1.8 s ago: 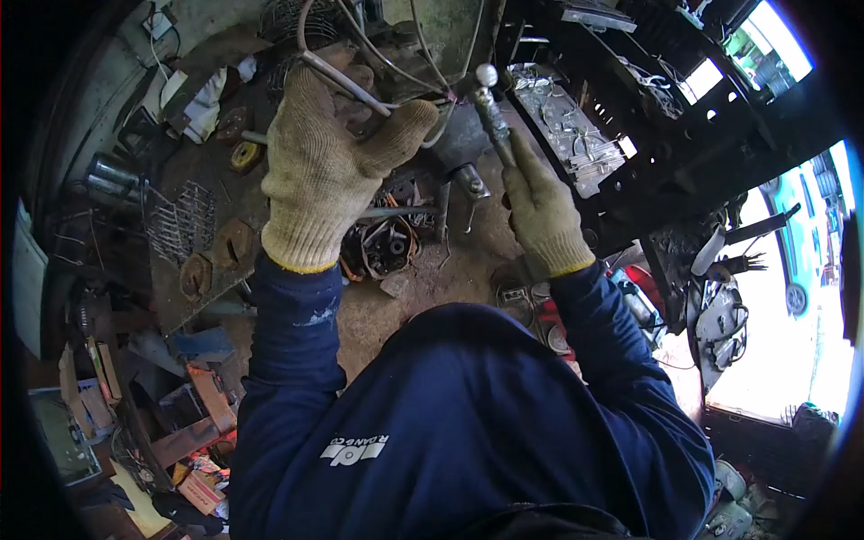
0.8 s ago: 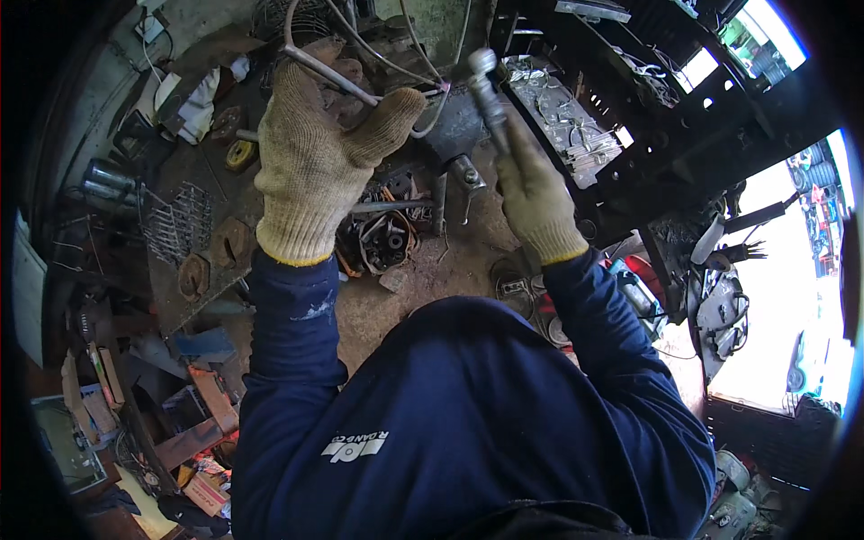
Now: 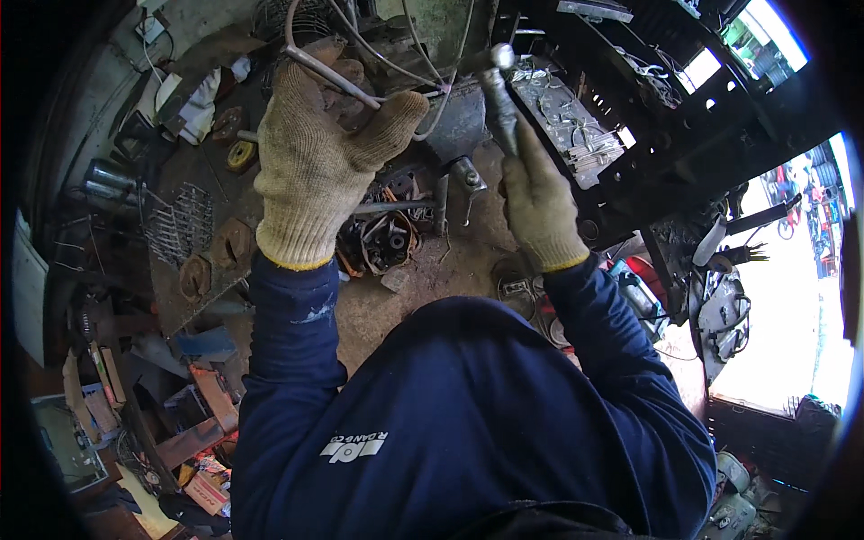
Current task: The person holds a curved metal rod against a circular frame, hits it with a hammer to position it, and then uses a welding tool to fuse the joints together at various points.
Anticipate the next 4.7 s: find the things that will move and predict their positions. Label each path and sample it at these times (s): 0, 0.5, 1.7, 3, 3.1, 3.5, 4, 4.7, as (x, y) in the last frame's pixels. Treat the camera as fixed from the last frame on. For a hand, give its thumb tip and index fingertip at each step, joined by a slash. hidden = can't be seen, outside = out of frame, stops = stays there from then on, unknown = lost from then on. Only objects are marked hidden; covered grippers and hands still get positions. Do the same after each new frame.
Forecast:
domed metal rod frame: (378, 51) (371, 50) (355, 49) (687, 322) (704, 352) (733, 374) (753, 342) (760, 360)
ball-peen hammer: (502, 111) (492, 109) (527, 161) (567, 415) (583, 422) (661, 406) (692, 363) (683, 349)
left hand: (433, 109)/(360, 68) (423, 103)/(354, 65) (390, 137)/(318, 70) (612, 352)/(639, 331) (653, 378)/(678, 335) (715, 397)/(727, 345) (749, 361)/(749, 314) (761, 390)/(761, 352)
right hand: (502, 165)/(514, 125) (495, 161)/(509, 119) (519, 207)/(528, 182) (561, 427)/(562, 422) (575, 433)/(574, 428) (652, 419)/(654, 413) (691, 389)/(700, 375) (696, 364)/(697, 360)

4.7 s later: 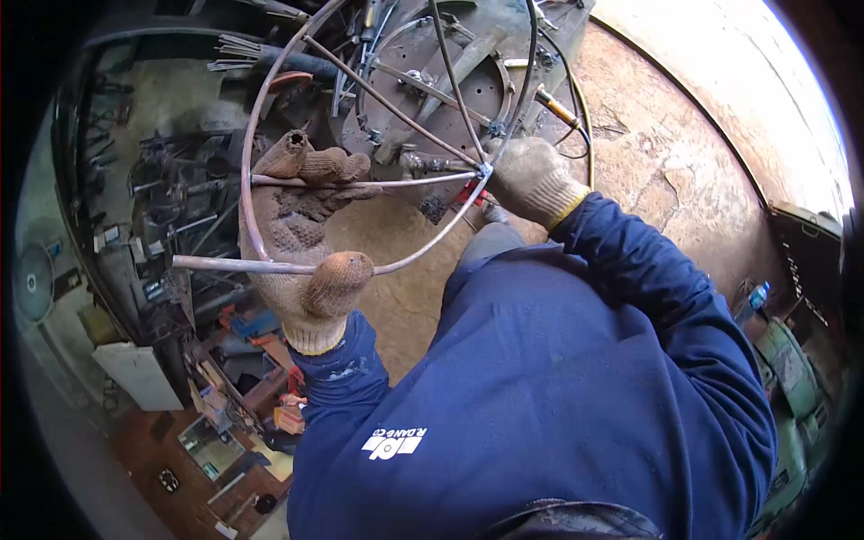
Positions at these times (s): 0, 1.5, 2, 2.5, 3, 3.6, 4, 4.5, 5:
domed metal rod frame: (385, 121) (358, 129) (368, 122) (454, 79) (545, 55) (645, 60) (619, 62) (586, 21) (590, 46)
ball-peen hammer: (452, 165) (469, 176) (490, 153) stops
left hand: (357, 268)/(291, 140) (318, 247)/(280, 162) (392, 225)/(336, 134) (450, 157)/(395, 94) (551, 164)/(556, 136) (652, 123)/(619, 42) (644, 111)/(566, 32) (642, 54)/outside (643, 55)/(567, 45)
right hand: (490, 180)/(494, 169) (544, 204)/(545, 177) (487, 251)/(485, 192) (553, 146)/(542, 125) (624, 76)/(596, 62) unknown

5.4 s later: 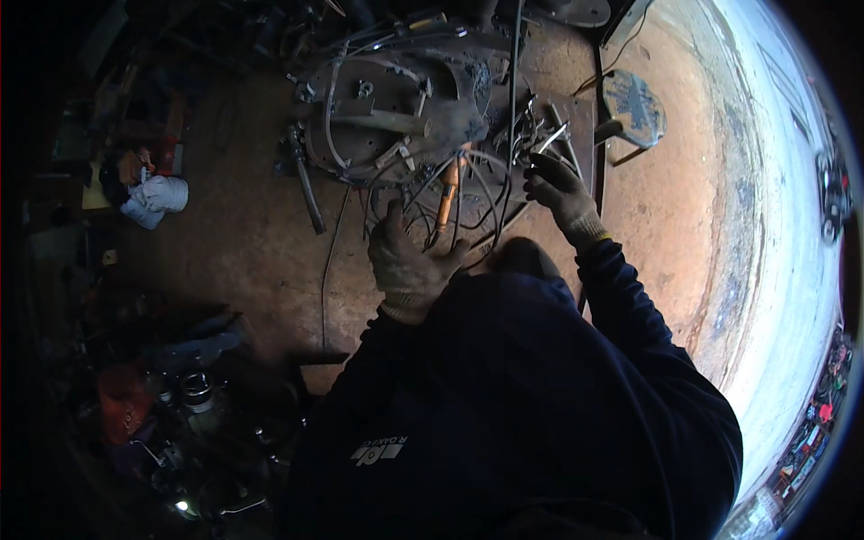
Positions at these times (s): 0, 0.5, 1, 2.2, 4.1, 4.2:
domed metal rod frame: (443, 205) (470, 187) (448, 203) (427, 204) stops
welding electrode holder: hidden hidden hidden (526, 179) (494, 178) (494, 179)
left hand: (470, 240)/(396, 199) (487, 215)/(423, 200) (478, 228)/(413, 224) (451, 230)/(392, 212) (457, 236)/(393, 214) (457, 237)/(393, 214)
right hand: (534, 174)/(531, 156) outside outside (534, 208)/(531, 185) (509, 203)/(512, 185) (509, 203)/(511, 186)

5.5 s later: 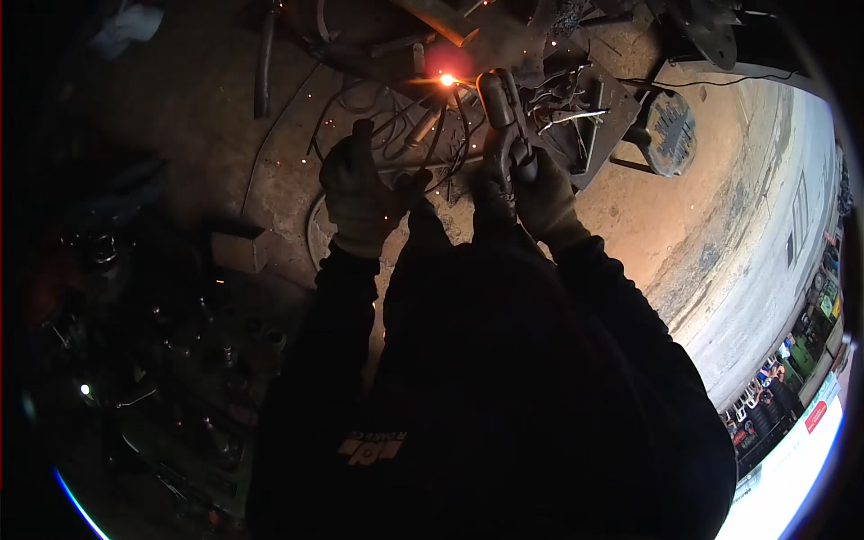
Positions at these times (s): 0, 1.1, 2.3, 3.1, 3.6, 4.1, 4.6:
left hand: (427, 171)/(368, 117) (430, 172)/(368, 119) (427, 176)/(368, 118) (425, 177)/(364, 130) (422, 177)/(363, 120) (404, 169)/(366, 130) (418, 173)/(363, 123)
right hand: (510, 171)/(514, 153) (502, 174)/(513, 152) (496, 174)/(511, 154) (503, 165)/(492, 157) (494, 174)/(502, 152) (493, 160)/(489, 149) (506, 166)/(503, 148)

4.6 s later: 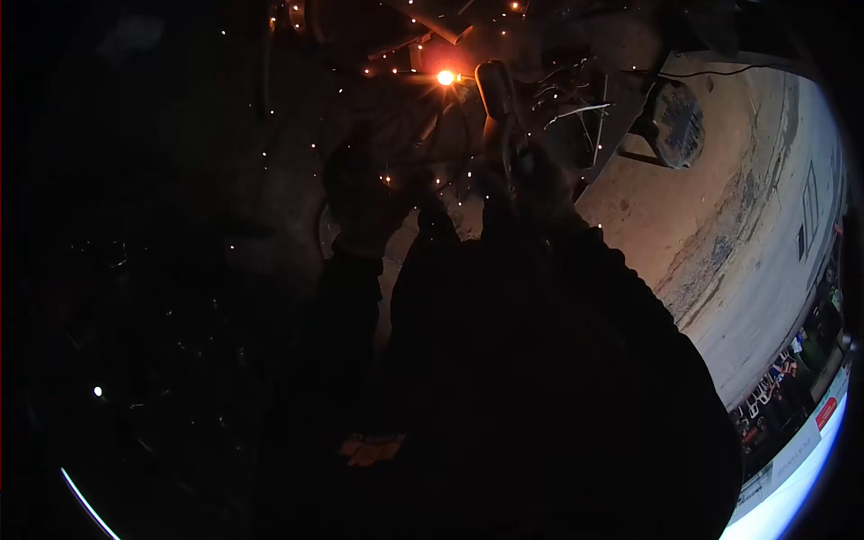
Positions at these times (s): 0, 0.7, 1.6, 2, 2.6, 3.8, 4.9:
welding electrode holder: (501, 121) (489, 122) (491, 119) (489, 120) (492, 117) (519, 104) hidden
right hand: (514, 160)/(510, 142) (493, 166)/(501, 151) (491, 168)/(496, 154) (492, 160)/(495, 158) (489, 170)/(492, 147) (518, 160)/(518, 137) unknown

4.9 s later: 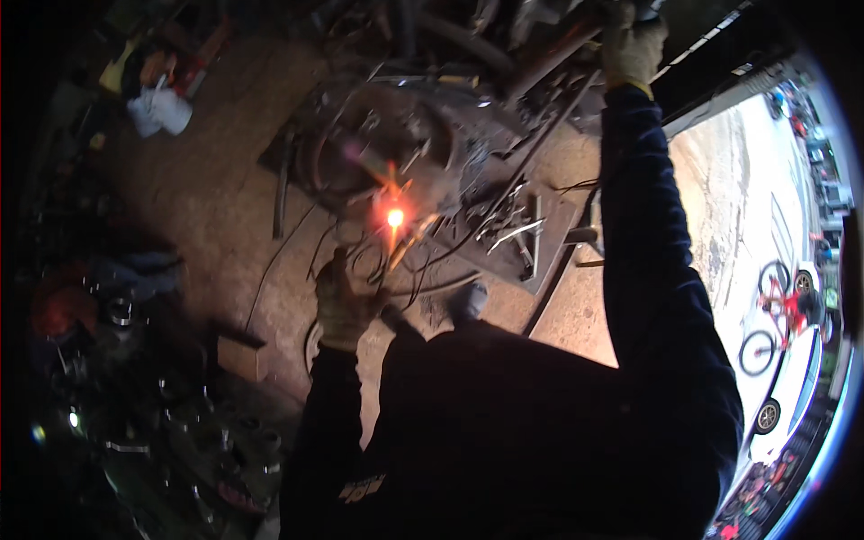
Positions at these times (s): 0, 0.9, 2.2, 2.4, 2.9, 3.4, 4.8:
domed metal rod frame: (378, 263) (190, 296) (219, 38) (232, 4) outside outside outside
ball-peen hammer: (282, 189) (279, 165) (248, 14) (273, 2) outside outside outside
left hand: (382, 293)/(340, 253) (207, 316)/(165, 293) (209, 53)/(206, 26) (222, 17)/outside outside outside outside
right hand: (626, 2)/(655, 11) (284, 189)/(301, 156) (241, 28)/(251, 29) (264, 14)/(275, 17) outside outside outside

